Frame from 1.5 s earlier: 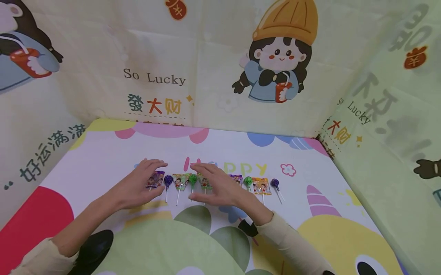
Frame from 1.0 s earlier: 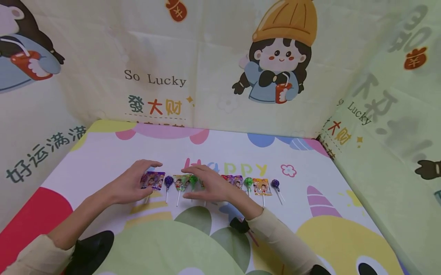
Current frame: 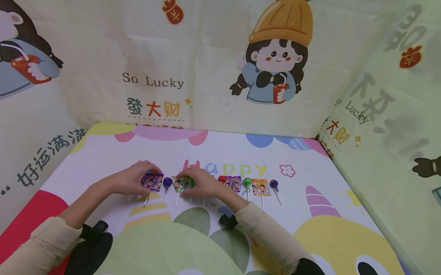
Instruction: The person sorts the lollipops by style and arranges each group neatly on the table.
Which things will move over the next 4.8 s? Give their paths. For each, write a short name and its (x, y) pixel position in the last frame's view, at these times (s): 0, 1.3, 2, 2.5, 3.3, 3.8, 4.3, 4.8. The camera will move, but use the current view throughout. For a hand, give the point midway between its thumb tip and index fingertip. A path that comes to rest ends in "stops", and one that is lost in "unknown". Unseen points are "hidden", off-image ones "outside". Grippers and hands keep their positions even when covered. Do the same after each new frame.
purple flat-packet lollipop: (152, 183) (154, 183) (156, 180) (155, 175) (155, 154) stops
left hand: (154, 186) (154, 187) (155, 184) (155, 178) (154, 156) stops

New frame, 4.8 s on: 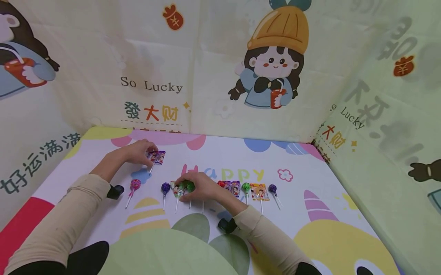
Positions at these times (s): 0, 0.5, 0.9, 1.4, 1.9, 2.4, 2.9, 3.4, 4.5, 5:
green flat-packet lollipop: (178, 190) (178, 180) (177, 168) (173, 161) stops
right hand: (176, 194) (175, 183) (173, 171) (168, 163) (167, 162) (167, 161) (168, 160) (175, 162) (189, 180) (197, 186)

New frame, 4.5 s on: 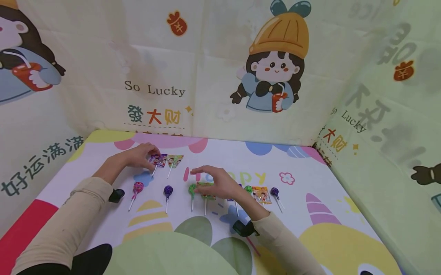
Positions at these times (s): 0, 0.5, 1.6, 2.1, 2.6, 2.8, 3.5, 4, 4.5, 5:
green flat-packet lollipop: (206, 191) (206, 191) (207, 191) (207, 193) (206, 192) (207, 192) (207, 192) (208, 188) (205, 175) (198, 165)
right hand: (191, 183) (200, 188) (203, 194) (204, 195) (203, 195) (204, 194) (204, 194) (205, 191) (202, 177) (194, 167)

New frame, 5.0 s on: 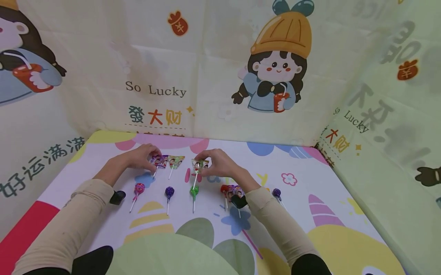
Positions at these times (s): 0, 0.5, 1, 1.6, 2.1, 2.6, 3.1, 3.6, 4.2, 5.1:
right hand: (195, 168) (192, 166) (189, 166) (189, 164) (188, 165) (190, 165) (196, 166) (202, 167) (211, 173) (225, 182)

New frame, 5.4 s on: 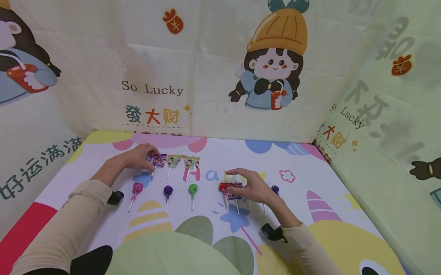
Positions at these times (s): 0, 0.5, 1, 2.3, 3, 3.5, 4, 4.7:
purple flat-packet lollipop: (234, 191) (234, 191) (235, 191) (234, 188) (233, 179) (227, 175) (221, 170) (212, 167)
right hand: (227, 183) (233, 189) (235, 193) (234, 191) (234, 183) (226, 177) (219, 172) (209, 169)

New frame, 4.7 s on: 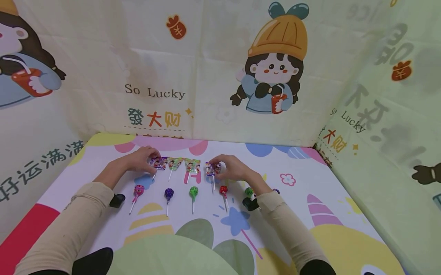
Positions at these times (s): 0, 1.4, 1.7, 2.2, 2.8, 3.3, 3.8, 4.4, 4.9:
right hand: (210, 172) (205, 171) (206, 170) (212, 171) (223, 175) (231, 180) (241, 185) (249, 192) (257, 195)

